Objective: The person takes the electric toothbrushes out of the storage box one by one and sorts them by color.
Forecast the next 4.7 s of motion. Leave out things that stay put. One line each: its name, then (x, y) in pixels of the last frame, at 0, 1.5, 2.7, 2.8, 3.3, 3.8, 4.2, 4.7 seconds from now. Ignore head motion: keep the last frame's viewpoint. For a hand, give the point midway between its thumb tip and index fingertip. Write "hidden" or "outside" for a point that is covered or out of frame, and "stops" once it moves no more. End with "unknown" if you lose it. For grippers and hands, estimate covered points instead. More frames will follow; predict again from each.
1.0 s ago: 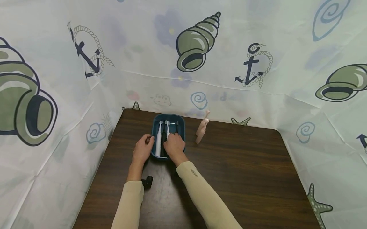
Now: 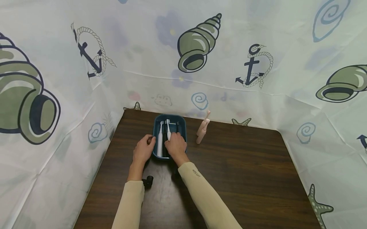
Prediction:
white electric toothbrush: (169, 135) (169, 133) (173, 131) (173, 130) (177, 129) (181, 130) (185, 132) (192, 133)
right hand: (165, 139) (165, 134) (168, 130) (169, 130) (173, 129) (176, 132) (181, 134) (186, 135)

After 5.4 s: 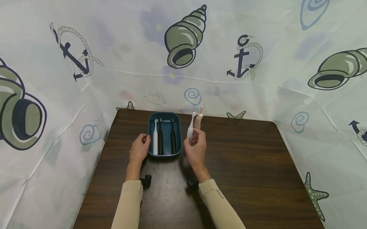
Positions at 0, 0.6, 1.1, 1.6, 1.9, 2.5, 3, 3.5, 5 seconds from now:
white electric toothbrush: (190, 130) (198, 132) (202, 132) (207, 131) (208, 130) (209, 127) (211, 124) (209, 122) (209, 122)
right hand: (185, 133) (192, 134) (197, 135) (202, 133) (203, 132) (204, 128) (206, 124) (205, 122) (204, 122)

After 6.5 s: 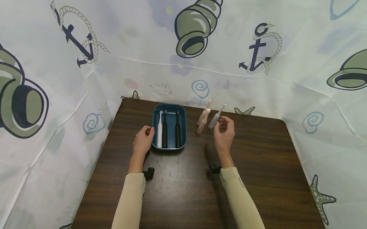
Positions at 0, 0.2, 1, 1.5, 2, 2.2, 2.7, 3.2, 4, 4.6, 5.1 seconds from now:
black electric toothbrush: (165, 132) (165, 132) (165, 132) (165, 132) (165, 132) (165, 132) (165, 132) (163, 127) (167, 124) (171, 125) (172, 125)
right hand: (214, 120) (213, 120) (193, 124) (177, 124) (163, 123) (159, 123) (156, 126) (155, 127) (154, 130) stops

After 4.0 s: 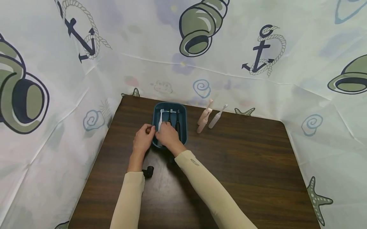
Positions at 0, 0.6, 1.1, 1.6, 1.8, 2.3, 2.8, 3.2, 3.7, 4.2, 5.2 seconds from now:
white electric toothbrush: (159, 127) (160, 127) (161, 126) (160, 126) (161, 124) (162, 122) (165, 120) (170, 118) (176, 116) (181, 116) (198, 124)
black electric toothbrush: (169, 123) (172, 124) (182, 136) stops
right hand: (155, 129) (154, 130) (155, 130) (155, 128) (155, 126) (158, 121) (160, 119) (166, 117) (172, 116) (177, 116) (194, 125)

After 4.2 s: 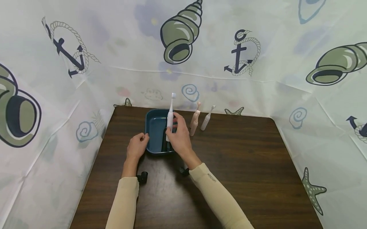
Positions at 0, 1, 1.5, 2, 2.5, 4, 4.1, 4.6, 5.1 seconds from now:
white electric toothbrush: (170, 120) (188, 126) (198, 126) (206, 126) (206, 124) (207, 126) stops
right hand: (165, 120) (182, 127) (192, 128) (200, 127) (201, 127) stops

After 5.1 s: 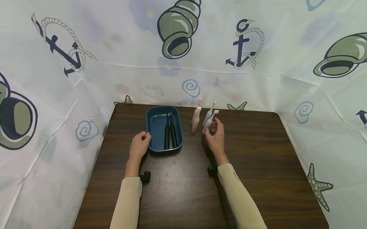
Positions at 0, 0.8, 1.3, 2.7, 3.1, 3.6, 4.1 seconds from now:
right hand: (205, 123) (201, 130) (192, 132) (165, 128) (162, 131) (161, 132) (159, 137)

